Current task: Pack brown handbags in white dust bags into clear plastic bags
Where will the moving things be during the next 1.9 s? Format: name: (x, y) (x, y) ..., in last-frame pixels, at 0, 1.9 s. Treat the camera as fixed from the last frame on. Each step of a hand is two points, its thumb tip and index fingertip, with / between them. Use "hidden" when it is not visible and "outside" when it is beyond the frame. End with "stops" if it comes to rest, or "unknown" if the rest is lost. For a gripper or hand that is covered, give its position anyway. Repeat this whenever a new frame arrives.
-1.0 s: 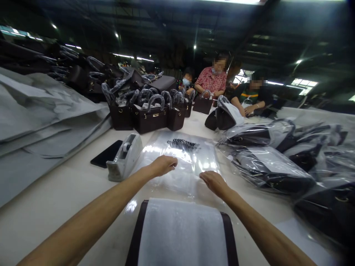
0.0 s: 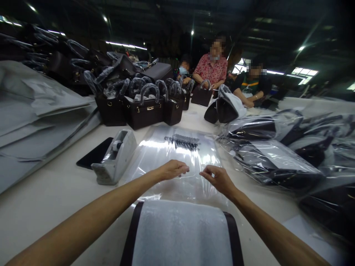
left hand: (189, 171)/(189, 174) (181, 167)/(182, 159)

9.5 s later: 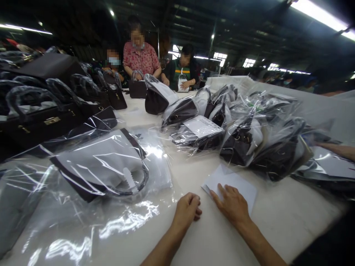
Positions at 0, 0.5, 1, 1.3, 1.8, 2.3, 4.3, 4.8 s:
clear plastic bag with black logo: (92, 185) (92, 185) (71, 206) (89, 190) (81, 196) (81, 196) (101, 179) (111, 178)
white cardboard sheet: (230, 189) (229, 195) (209, 212) (196, 223) (195, 228) (198, 225) hidden (107, 159)
left hand: (198, 196)/(200, 203) (205, 192)/(207, 197) (152, 224)/(154, 216) (117, 198)/(122, 187) (163, 257)/(164, 236) outside/(177, 251) (91, 201)/(98, 189) (104, 203)/(106, 194)
right hand: (213, 191)/(218, 185) (218, 204)/(215, 195) unknown

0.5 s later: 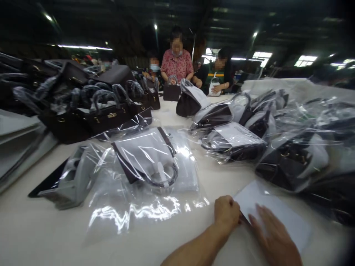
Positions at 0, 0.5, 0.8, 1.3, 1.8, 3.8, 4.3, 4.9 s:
clear plastic bag with black logo: (143, 174) (132, 182) (137, 173) (134, 176) (134, 176) (145, 167) (146, 167) (141, 166)
white cardboard sheet: (269, 218) (241, 229) (224, 235) (222, 240) (225, 237) hidden (149, 150) (149, 150)
left hand: (236, 206)/(238, 212) (185, 218)/(188, 212) (154, 186)/(159, 178) (191, 255)/(193, 235) outside/(201, 255) (139, 182)/(145, 174) (144, 186)/(145, 179) (189, 238)/(198, 232)

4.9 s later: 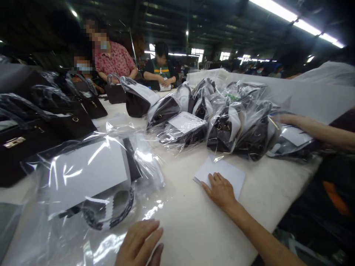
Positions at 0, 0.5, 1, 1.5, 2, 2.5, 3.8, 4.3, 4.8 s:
clear plastic bag with black logo: (92, 192) (92, 192) (92, 192) (92, 192) (92, 192) (92, 192) (92, 192) (92, 192) (101, 199)
white cardboard sheet with brown back: (221, 177) (222, 174) (227, 170) (224, 187) (220, 190) (220, 189) (221, 183) hidden hidden
left hand: (153, 244)/(160, 233) (200, 179)/(201, 167) (202, 168)/(207, 164) (204, 189)/(205, 191) (201, 187)/(199, 193) (200, 198)/(204, 196) (202, 183)/(203, 181) (183, 195)/(182, 181) (94, 235)/(100, 222)
right hand: (204, 181)/(209, 177) (210, 178)/(209, 180) (249, 188)/(241, 177) (242, 216)/(237, 205) (235, 217)/(231, 208) (232, 224)/(231, 207) (233, 181)/(236, 175) unknown

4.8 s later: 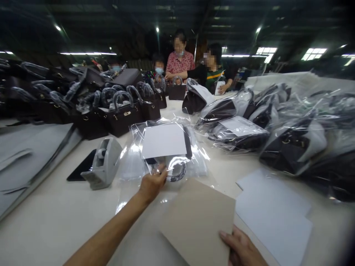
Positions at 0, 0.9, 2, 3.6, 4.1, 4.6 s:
brown handbag in white dust wrap: (166, 148) (169, 139) (140, 131) (160, 198) outside outside
clear plastic bag with black logo: (164, 161) (162, 160) (142, 145) (162, 182) outside outside
white cardboard sheet: (164, 140) (162, 128) hidden hidden hidden hidden
white cardboard sheet with brown back: hidden (181, 165) (135, 157) outside hidden hidden
left hand: (163, 178)/(166, 173) (173, 152)/(167, 152) (141, 97)/(136, 98) unknown

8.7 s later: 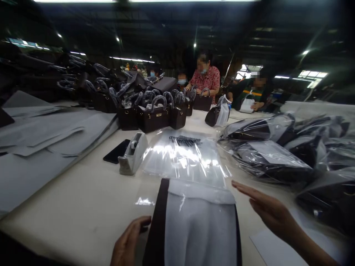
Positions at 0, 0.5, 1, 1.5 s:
brown handbag in white dust wrap: (194, 225) (196, 204) stops
left hand: (141, 216)/(146, 212) (173, 176)/(177, 171) (183, 158)/(181, 161) (188, 151)/(187, 151)
right hand: (246, 199)/(234, 186) (198, 181)/(194, 177) (201, 165)/(205, 168) (199, 154)/(204, 157)

